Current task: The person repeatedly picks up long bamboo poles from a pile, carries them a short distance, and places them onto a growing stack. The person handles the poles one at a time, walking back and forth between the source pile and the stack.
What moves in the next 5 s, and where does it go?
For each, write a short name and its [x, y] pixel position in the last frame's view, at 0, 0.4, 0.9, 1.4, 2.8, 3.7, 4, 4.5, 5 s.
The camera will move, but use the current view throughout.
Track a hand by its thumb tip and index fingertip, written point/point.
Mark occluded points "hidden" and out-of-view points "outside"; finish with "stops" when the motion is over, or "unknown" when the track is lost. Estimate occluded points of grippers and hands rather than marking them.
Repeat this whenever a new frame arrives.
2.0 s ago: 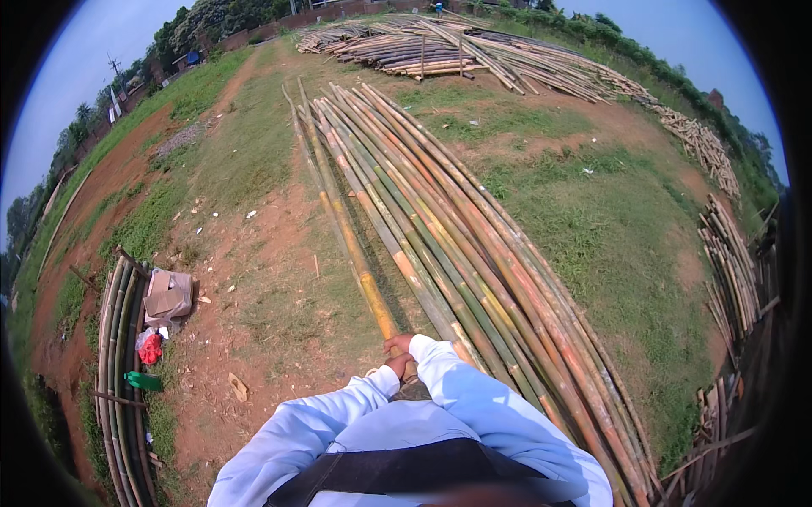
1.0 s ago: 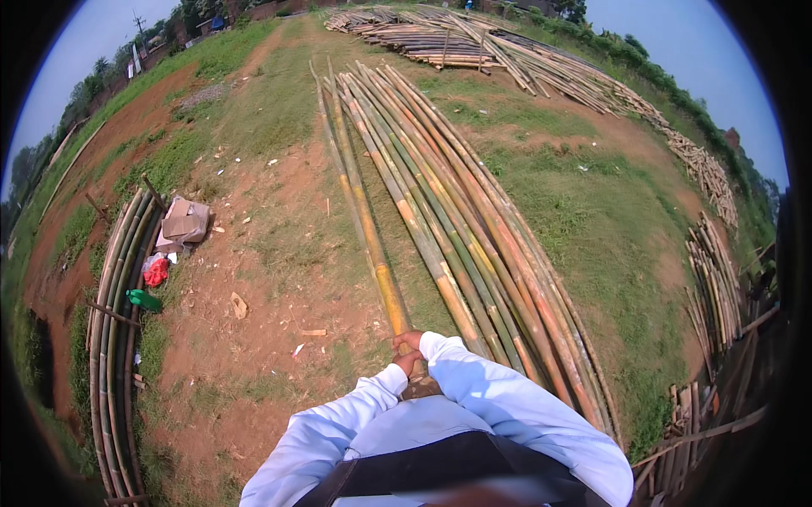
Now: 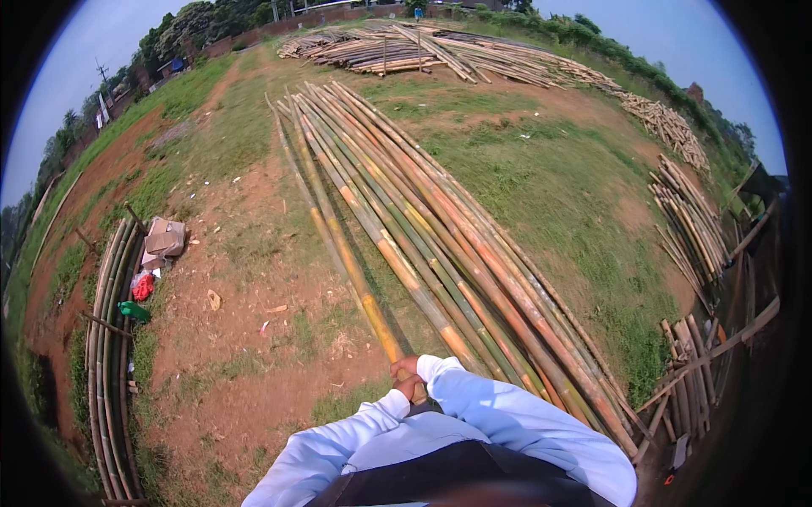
thick yellow-green bamboo pole: [340, 243] [336, 271] [401, 330] [419, 373] [552, 463] [321, 198] stops
left hand: [420, 375]/[421, 379] [419, 414]/[422, 413] [478, 447]/[477, 445] [503, 491]/[494, 489] outside outside outside outside outside
right hand: [391, 372]/[395, 374] [395, 413]/[399, 413] [459, 452]/[460, 447] [479, 495]/[480, 493] outside/[586, 504] [595, 495]/[608, 484] [568, 506]/[581, 496] outside [479, 496]/[479, 493]

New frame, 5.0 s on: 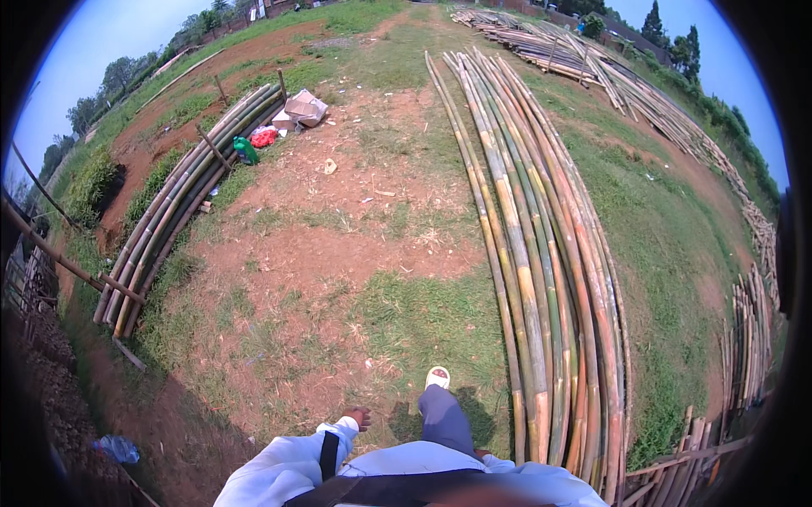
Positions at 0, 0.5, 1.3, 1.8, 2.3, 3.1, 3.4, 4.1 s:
left hand: [365, 410]/[368, 410] [367, 359]/[360, 365] [373, 206]/[371, 209] [389, 170]/[388, 174] [384, 128]/[386, 131] [401, 91]/[398, 94] [413, 82]/[413, 83] [430, 89]/[431, 90]
right hand: [463, 444]/[463, 445] [483, 316]/[481, 321] [475, 246]/[476, 247] [475, 137]/[475, 139] [469, 142]/[468, 143] [452, 81]/[457, 82] [436, 92]/[439, 98] [448, 109]/[451, 115]

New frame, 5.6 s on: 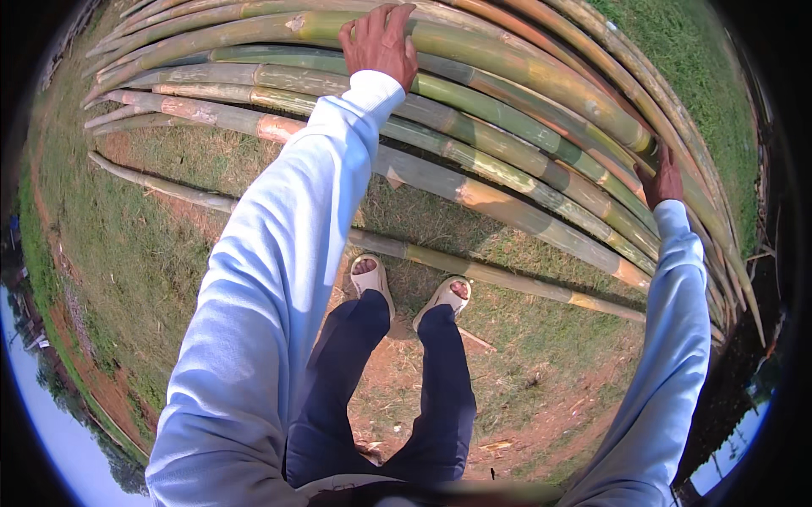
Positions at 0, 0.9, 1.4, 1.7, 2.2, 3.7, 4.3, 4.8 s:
thick yellow-green bamboo pole: [507, 61] outside outside stops
thin pale grey-green bamboo pole: [425, 257] [397, 246] [356, 249] [345, 200] [373, 8] outside stops
left hand: [417, 50]/[418, 13] [327, 218]/[329, 222] [257, 207]/[267, 212] [205, 150]/[216, 160] outside/[248, 8] [104, 284]/[115, 276] [147, 300]/[153, 301] [76, 246]/[79, 245]
right hand: [640, 165]/[655, 135] [455, 271]/[455, 246] [469, 305]/[474, 284] [509, 298]/[513, 253] [601, 93]/[587, 54] [207, 170]/[217, 162] [95, 143]/[102, 136] [69, 167]/[78, 159]

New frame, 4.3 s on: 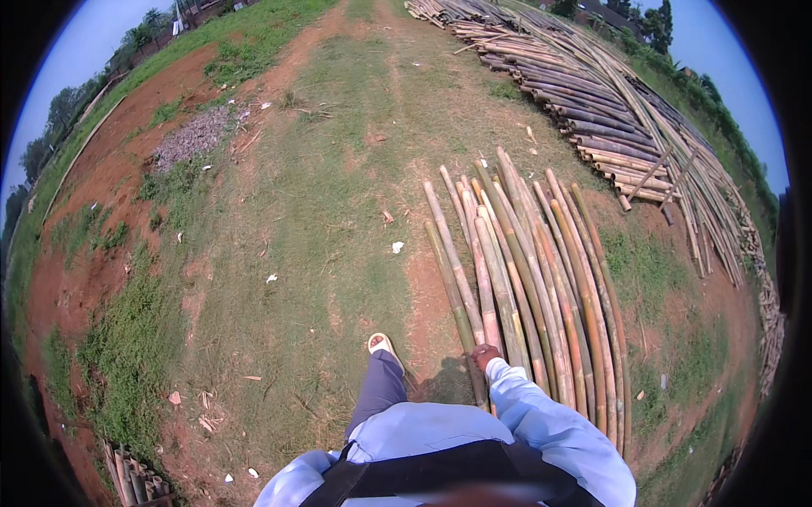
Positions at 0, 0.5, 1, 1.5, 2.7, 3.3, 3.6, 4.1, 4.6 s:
left hand: [333, 444]/[332, 446] [316, 261]/[316, 263] [317, 237]/[317, 243] [326, 151]/[325, 157] [363, 82]/[361, 87] [371, 58]/[371, 60] [374, 55]/[372, 58] [379, 41]/[379, 42] [382, 34]/[383, 36]
right hand: [471, 357]/[474, 355] [432, 286]/[437, 291] [407, 186]/[407, 187] [410, 132]/[410, 134] [416, 67]/[416, 69] [422, 59]/[423, 61] [416, 32]/[417, 34] [418, 43]/[420, 45] [419, 29]/[419, 31]

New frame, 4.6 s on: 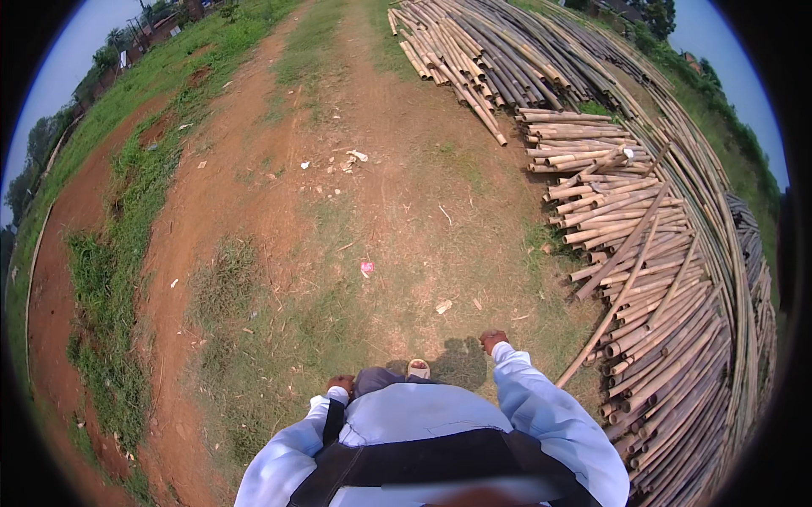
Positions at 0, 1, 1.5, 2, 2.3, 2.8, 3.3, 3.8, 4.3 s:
left hand: [347, 376]/[351, 377] [345, 173]/[354, 177] [360, 147]/[359, 156] [354, 92]/[358, 95] [345, 93]/[348, 98] [338, 76]/[340, 81] [332, 55]/[336, 57] [339, 46]/[340, 49] [341, 28]/[342, 29]
right hand: [481, 341]/[480, 339] [457, 198]/[456, 199] [431, 93]/[432, 95] [432, 103]/[434, 107] [421, 83]/[421, 84] [383, 49]/[383, 50] [388, 54]/[390, 57] [375, 20]/[377, 21] [381, 30]/[383, 32]

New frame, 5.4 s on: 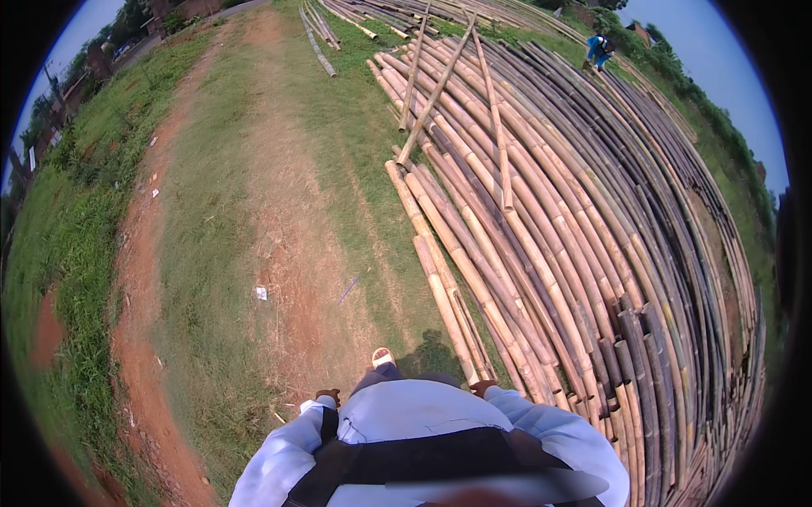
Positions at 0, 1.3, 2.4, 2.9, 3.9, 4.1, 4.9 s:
olive bamboo pole with orange band: [436, 91] [436, 91] [401, 149] [426, 137] [492, 177] [494, 175] [470, 118]
dry tan bamboo pole: [495, 112] [495, 112] [480, 172] [453, 156] [456, 180] [457, 179] [422, 100]
left hand: [337, 390]/[339, 391] [385, 180]/[374, 181] [401, 165]/[396, 167] [428, 144]/[416, 141] [453, 192]/[445, 196] [455, 193]/[455, 199] [398, 155]/[395, 161]
right hand: [471, 396]/[470, 389] [502, 217]/[515, 222] [467, 211]/[470, 215] [444, 198]/[438, 207] [471, 152]/[471, 159] [472, 151]/[471, 158] [456, 221]/[460, 227]

